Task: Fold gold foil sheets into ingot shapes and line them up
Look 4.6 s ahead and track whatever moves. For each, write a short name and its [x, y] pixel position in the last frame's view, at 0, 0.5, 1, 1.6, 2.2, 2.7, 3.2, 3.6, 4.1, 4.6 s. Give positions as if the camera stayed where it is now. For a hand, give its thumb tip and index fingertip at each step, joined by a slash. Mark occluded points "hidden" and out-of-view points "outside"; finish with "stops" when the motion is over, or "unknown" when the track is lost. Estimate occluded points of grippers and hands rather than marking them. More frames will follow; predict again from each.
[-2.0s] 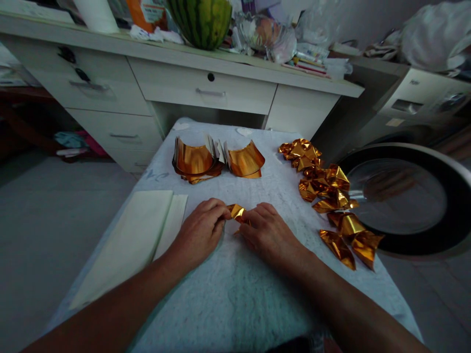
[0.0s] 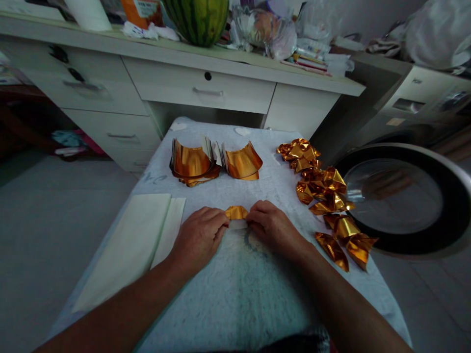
left hand: [223, 225]/[228, 228] [223, 225]/[228, 229] [225, 221]/[226, 224] [225, 220]/[223, 225] [224, 219]/[218, 224] [224, 219]/[217, 224] [222, 218]/[216, 224] [219, 219]/[220, 219] [218, 219]/[226, 221] [222, 221]/[226, 220]
right hand: [251, 223]/[245, 225] [251, 222]/[247, 227] [251, 222]/[246, 223] [248, 218]/[250, 225] [246, 217]/[250, 224] [248, 218]/[251, 224] [248, 216]/[251, 223] [247, 217]/[251, 219] [246, 217]/[242, 223] [229, 219]/[240, 220]

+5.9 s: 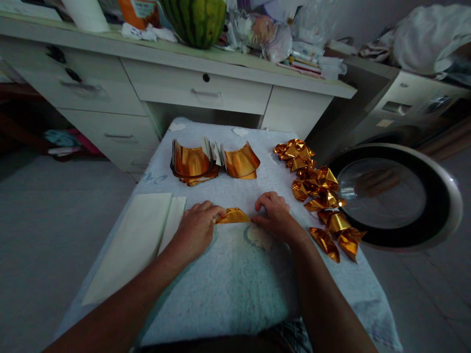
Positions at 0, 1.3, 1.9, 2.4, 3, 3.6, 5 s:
left hand: [211, 218]/[226, 217] [217, 228]/[227, 220] [225, 223]/[228, 216] [222, 216]/[229, 212] [220, 214]/[225, 211] [219, 214]/[224, 214] [215, 216]/[222, 212]
right hand: [255, 218]/[256, 212] [231, 221]/[227, 219] [238, 219]/[233, 217] [243, 216]/[233, 214] [242, 213]/[235, 214] [241, 213]/[235, 213] [236, 212]/[234, 216]

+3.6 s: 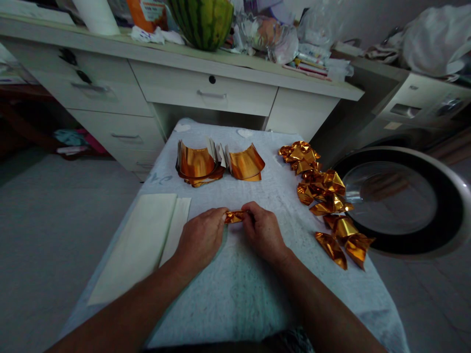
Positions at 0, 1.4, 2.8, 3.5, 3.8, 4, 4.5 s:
left hand: [223, 216]/[228, 216] [219, 218]/[226, 214] [221, 212]/[223, 215] [226, 214]/[229, 219] [223, 213]/[227, 215] [222, 212]/[226, 214] [222, 204]/[230, 209]

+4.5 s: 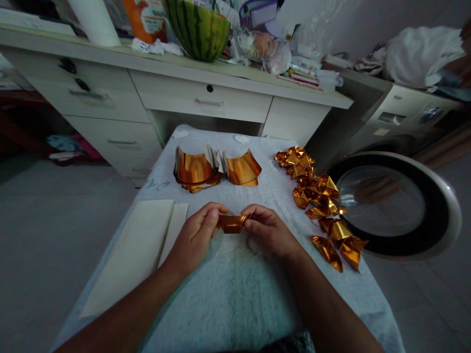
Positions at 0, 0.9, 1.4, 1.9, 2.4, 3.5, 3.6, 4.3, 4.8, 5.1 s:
left hand: [220, 209]/[227, 214] [229, 220]/[227, 220] [230, 222]/[228, 223] [228, 220]/[227, 219] [229, 226]/[227, 227] [227, 220]/[229, 224] stops
right hand: [244, 222]/[242, 221] [252, 222]/[249, 217] [252, 227]/[255, 219] [253, 222]/[250, 220] [254, 221]/[253, 214] [242, 221]/[243, 222] [242, 220]/[242, 222] [240, 221]/[237, 224] stops

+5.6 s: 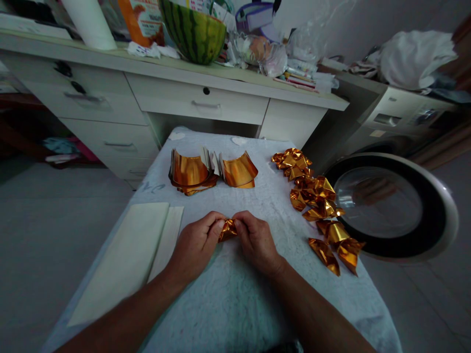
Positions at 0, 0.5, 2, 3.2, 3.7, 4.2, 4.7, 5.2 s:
gold foil sheet: [228, 229] [228, 231] [227, 228] [228, 227] [232, 218] [229, 225] [231, 224] [232, 219]
left hand: [224, 221]/[228, 227] [224, 224]/[224, 232] [220, 221]/[222, 223] [220, 223]/[222, 226] [214, 223]/[219, 217] [209, 227]/[218, 224] [219, 215]/[223, 216] [226, 219]/[221, 226]
right hand: [236, 222]/[231, 226] [236, 223]/[233, 229] [237, 224]/[234, 228] [238, 223]/[232, 222] [241, 213]/[240, 210] [242, 225]/[238, 218] [245, 224]/[243, 217] [247, 215]/[240, 207]

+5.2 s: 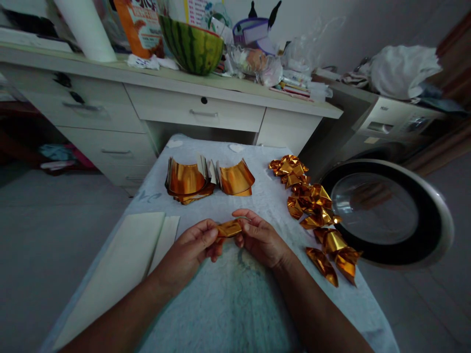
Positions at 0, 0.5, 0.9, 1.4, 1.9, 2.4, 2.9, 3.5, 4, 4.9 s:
left hand: [222, 230]/[217, 237] [221, 231]/[217, 236] [218, 228]/[215, 235] [221, 230]/[217, 236] [218, 227]/[215, 229] [217, 225]/[214, 227] [219, 228]/[216, 232] [221, 253]/[227, 250] [218, 234]/[219, 225] [215, 229]/[219, 232]
right hand: [243, 226]/[237, 217] [242, 224]/[239, 227] [240, 228]/[238, 227] [240, 225]/[238, 227] [234, 232]/[237, 230] [232, 236]/[236, 233] [234, 233]/[237, 229] [237, 222]/[238, 225] [232, 227]/[234, 230] [233, 232]/[232, 239]

